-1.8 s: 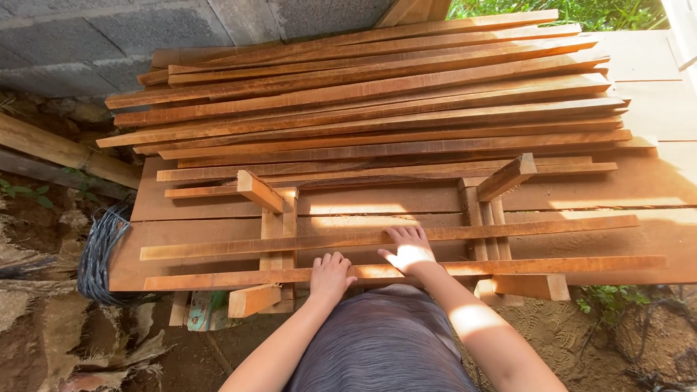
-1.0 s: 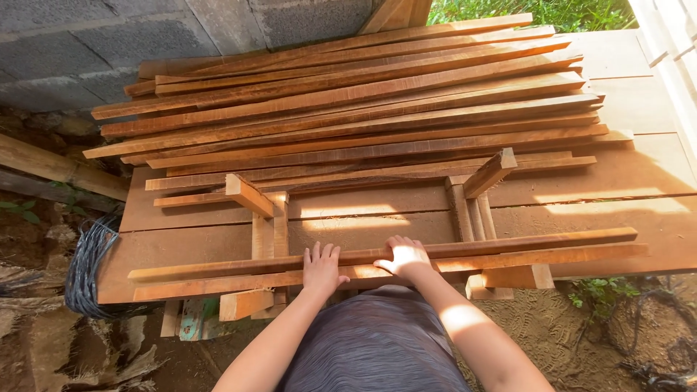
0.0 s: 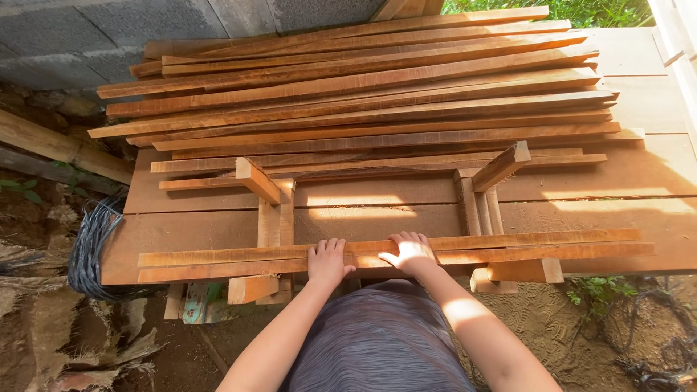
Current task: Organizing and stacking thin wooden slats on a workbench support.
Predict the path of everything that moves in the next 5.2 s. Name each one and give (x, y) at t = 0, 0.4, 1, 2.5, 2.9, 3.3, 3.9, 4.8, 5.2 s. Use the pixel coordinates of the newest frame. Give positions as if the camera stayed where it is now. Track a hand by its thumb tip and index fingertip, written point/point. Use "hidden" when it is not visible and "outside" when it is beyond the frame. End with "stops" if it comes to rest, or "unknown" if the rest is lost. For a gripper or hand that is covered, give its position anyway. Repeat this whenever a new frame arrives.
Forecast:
pale long wooden slat: (372, 115) (372, 115) (372, 115) (372, 115) (372, 115) (372, 115) (372, 115) (373, 121) (372, 133)
dark-streaked wooden slat: (386, 142) (386, 142) (386, 142) (381, 141) (387, 143) (395, 148) (394, 156) stops
left hand: (351, 269)/(342, 242) (354, 268)/(341, 240) (351, 264)/(339, 240) (330, 165)/(323, 146) (326, 162)/(323, 141) (324, 161)/(322, 146) (336, 116)/(325, 106) (326, 112)/(312, 94) (332, 90)/(313, 81)
right hand: (381, 257)/(390, 240) (380, 252)/(394, 245) (381, 254)/(394, 236) (402, 154)/(407, 138) (402, 150)/(408, 138) (397, 153)/(405, 138) (404, 103)/(412, 90) (397, 95)/(404, 75) (392, 81)/(406, 65)

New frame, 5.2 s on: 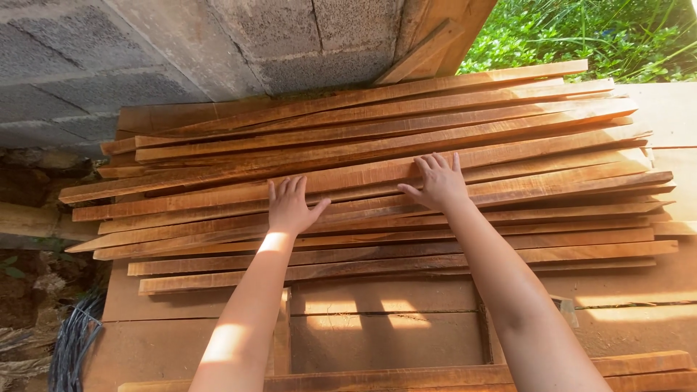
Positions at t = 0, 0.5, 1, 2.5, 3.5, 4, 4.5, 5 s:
golden thin wooden slat: (370, 193) (370, 169) (363, 182) (380, 322) (391, 355) (400, 359) (399, 357) (399, 364)
wide reddish wooden slat: (362, 175) (368, 196) (373, 207) stops
left hand: (328, 199)/(304, 179) (314, 190)/(296, 171) (318, 194)/(302, 182) (329, 334)/(320, 316) outside/(331, 384) outside/(327, 384) outside/(321, 383) outside/(327, 377)
right hand: (399, 185)/(416, 159) (405, 170)/(415, 150) (395, 183)/(420, 167) (411, 338)/(413, 317) (388, 370)/(397, 346) (395, 377)/(406, 351) outside/(405, 352) (383, 376)/(398, 360)

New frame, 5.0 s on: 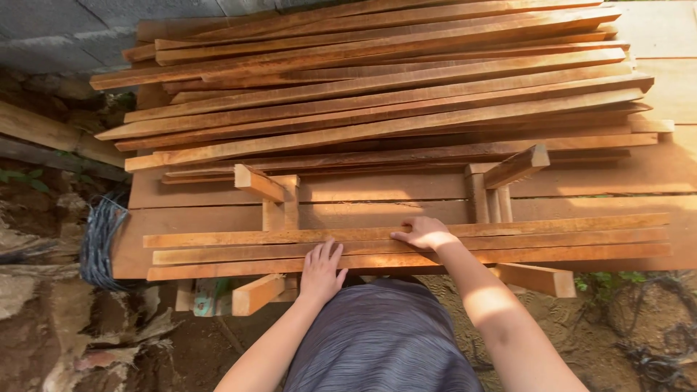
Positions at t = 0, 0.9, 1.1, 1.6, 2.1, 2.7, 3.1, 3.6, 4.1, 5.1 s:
reddish thin wooden slat: (407, 260) (407, 260) (407, 260) (407, 260) (407, 260) (408, 233) (407, 200) stops
tan thin wooden slat: (407, 246) (407, 246) (407, 246) (407, 246) (407, 246) (407, 246) (407, 246) (407, 243) (410, 197) (406, 196)
golden thin wooden slat: (405, 233) (398, 226) (402, 227) (400, 230) (404, 229) (404, 229) (404, 229) (404, 229) (404, 229) (401, 262)
left hand: (346, 270)/(340, 246) (343, 271)/(339, 248) (344, 272)/(339, 249) (346, 272)/(337, 247) (333, 264)/(338, 245) (329, 251)/(335, 232) (346, 214)/(344, 200) (335, 254)/(347, 231) (341, 216)/(342, 196) (344, 274)/(339, 255)
right hand: (391, 234)/(404, 231) (386, 228)/(392, 221) (383, 232)/(389, 223) (381, 243)/(386, 225) (421, 271)/(402, 239) (417, 246)/(414, 226) (403, 215)/(404, 196) (430, 256)/(410, 229) (426, 209)/(417, 189) (419, 270)/(422, 253)

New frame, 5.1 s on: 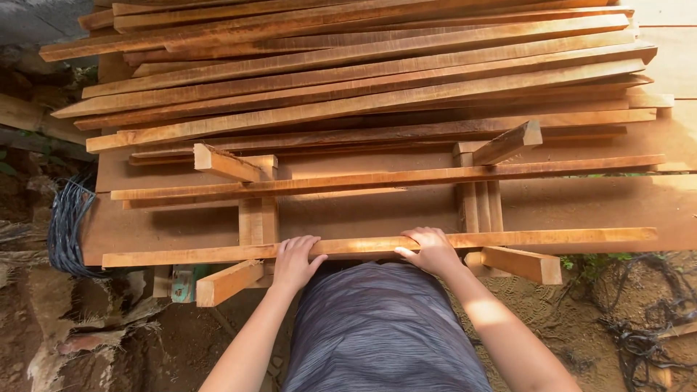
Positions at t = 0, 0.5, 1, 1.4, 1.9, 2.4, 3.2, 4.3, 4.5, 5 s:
reddish thin wooden slat: (387, 184) (387, 184) (387, 184) (387, 184) (387, 184) (387, 184) (387, 184) (387, 184) (393, 182) (385, 210)
tan thin wooden slat: (387, 176) (387, 176) (389, 179) (387, 199) (391, 219) (388, 229) (395, 229) stops
left hand: (323, 259)/(318, 240) (323, 257)/(317, 240) (323, 257)/(319, 240) (322, 257)/(318, 240) (325, 244)/(300, 218) (314, 252)/(299, 226) (317, 250)/(293, 218) (318, 249)/(301, 226) (320, 249)/(302, 208) (316, 250)/(305, 206)
right hand: (400, 253)/(403, 236) (398, 254)/(404, 239) (385, 197)/(394, 171) (387, 211)/(391, 193) (382, 225)/(385, 214) (376, 232)/(384, 226) (377, 234)/(391, 226) (372, 204)/(382, 183) (373, 192)/(385, 174) (373, 215)/(383, 210)

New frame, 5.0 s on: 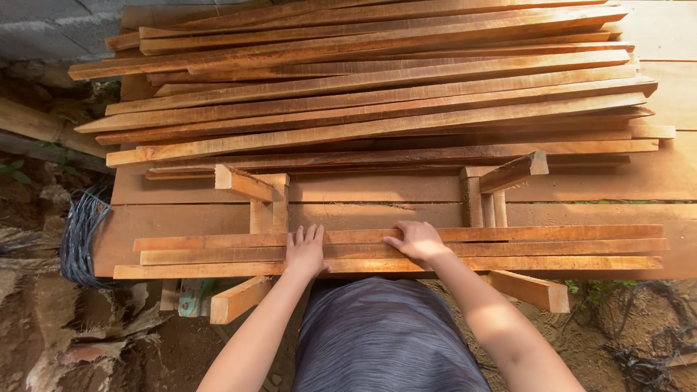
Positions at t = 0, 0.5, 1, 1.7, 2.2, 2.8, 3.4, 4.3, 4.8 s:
pale long wooden slat: (377, 126) (377, 126) (377, 126) (377, 126) (377, 126) (377, 126) (386, 124) (385, 207) (388, 220)
left hand: (328, 272)/(319, 228) (329, 268)/(317, 223) (328, 270)/(318, 233) (330, 269)/(315, 226) (336, 260)/(334, 234) (337, 191)/(336, 180) (313, 136)/(321, 122) (325, 218)/(327, 207) (332, 227)/(326, 219)
right hand: (387, 240)/(396, 234) (385, 240)/(391, 225) (384, 241)/(393, 232) (379, 235)/(386, 224) (371, 246)/(390, 240) (395, 179)/(397, 161) (418, 124)/(413, 109) (434, 217)/(430, 203) (414, 219)/(416, 215)

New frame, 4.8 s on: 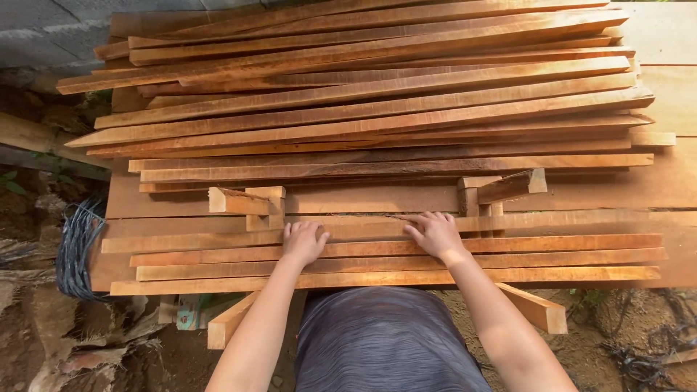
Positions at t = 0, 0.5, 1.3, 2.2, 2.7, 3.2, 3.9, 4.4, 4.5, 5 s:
reddish thin wooden slat: (396, 248) (396, 248) (399, 240) (395, 234) (391, 219) (394, 223) (398, 219) (397, 236) stops
pale long wooden slat: (381, 229) (379, 237) (382, 230) (378, 255) stops
left hand: (325, 235)/(320, 227) (334, 259)/(328, 242) (336, 249)/(330, 233) (322, 246)/(327, 235) (326, 231)/(327, 215) (355, 291)/(342, 255) (356, 288)/(342, 249) (356, 289)/(337, 246) stops
right hand: (407, 228)/(409, 222) (389, 256)/(395, 240) (386, 250)/(389, 231) (394, 247)/(389, 233) (389, 231)/(385, 212) (394, 258)/(405, 249) (375, 224)/(384, 212) (380, 239)/(387, 231) (379, 241)/(388, 230) (375, 242)/(381, 228)

